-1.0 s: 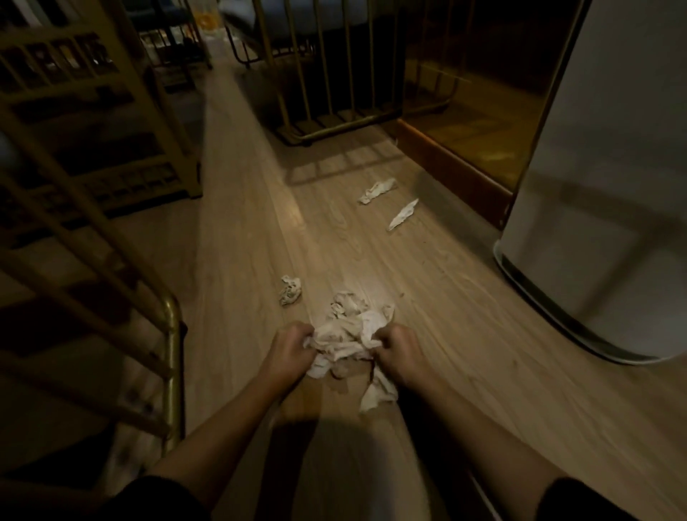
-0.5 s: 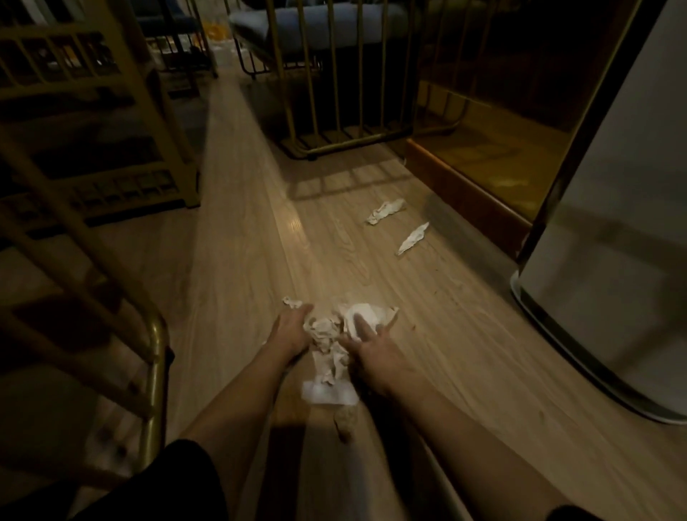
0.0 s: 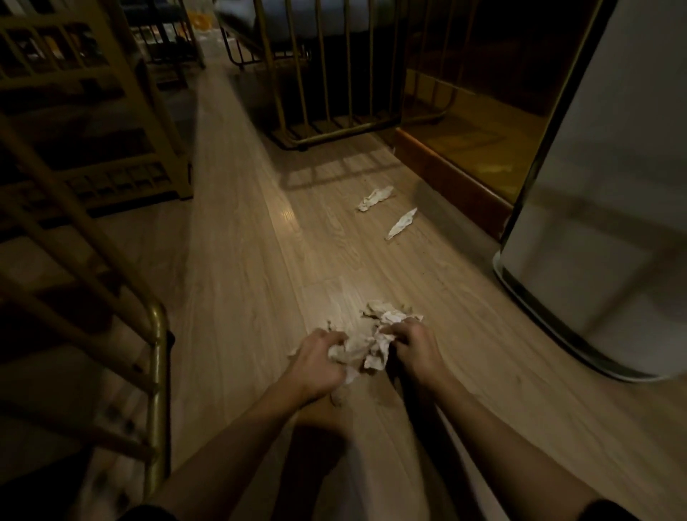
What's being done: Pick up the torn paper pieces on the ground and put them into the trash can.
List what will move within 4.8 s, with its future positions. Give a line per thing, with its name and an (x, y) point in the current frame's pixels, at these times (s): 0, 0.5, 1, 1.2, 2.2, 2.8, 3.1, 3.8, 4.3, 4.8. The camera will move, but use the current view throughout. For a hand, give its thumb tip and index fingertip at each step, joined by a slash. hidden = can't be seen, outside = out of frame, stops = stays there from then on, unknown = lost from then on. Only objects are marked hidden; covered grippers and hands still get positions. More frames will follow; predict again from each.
bunch of crumpled paper pieces: (367, 342) (454, 373) outside hidden hidden hidden hidden hidden hidden hidden
twisted white paper strip: (375, 198) (375, 198) (375, 198) (375, 198) (375, 198) (375, 198) (375, 198) (416, 239) outside hidden
pointed white paper strip: (401, 222) (401, 222) (401, 222) (401, 222) (401, 222) (401, 222) (401, 222) (429, 237) outside hidden
left hand: (343, 365)/(346, 335) (424, 377)/(425, 374) unknown
right hand: (401, 346)/(383, 330) (510, 390)/(481, 375) unknown

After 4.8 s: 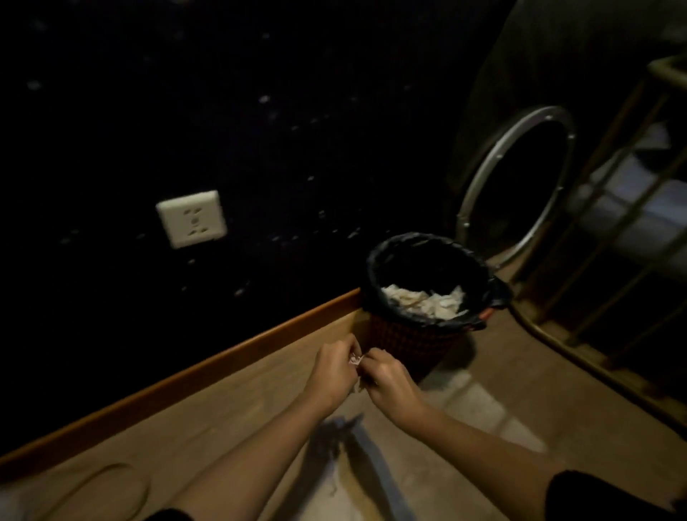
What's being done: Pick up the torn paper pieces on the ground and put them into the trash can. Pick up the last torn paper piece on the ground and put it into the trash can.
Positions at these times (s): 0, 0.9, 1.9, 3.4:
left hand: (352, 361)/(361, 362) (382, 292)/(390, 287) outside (367, 384)/(370, 390)
right hand: (367, 379)/(355, 370) (445, 304)/(443, 293) (342, 485)/(339, 492) (429, 384)/(420, 379)

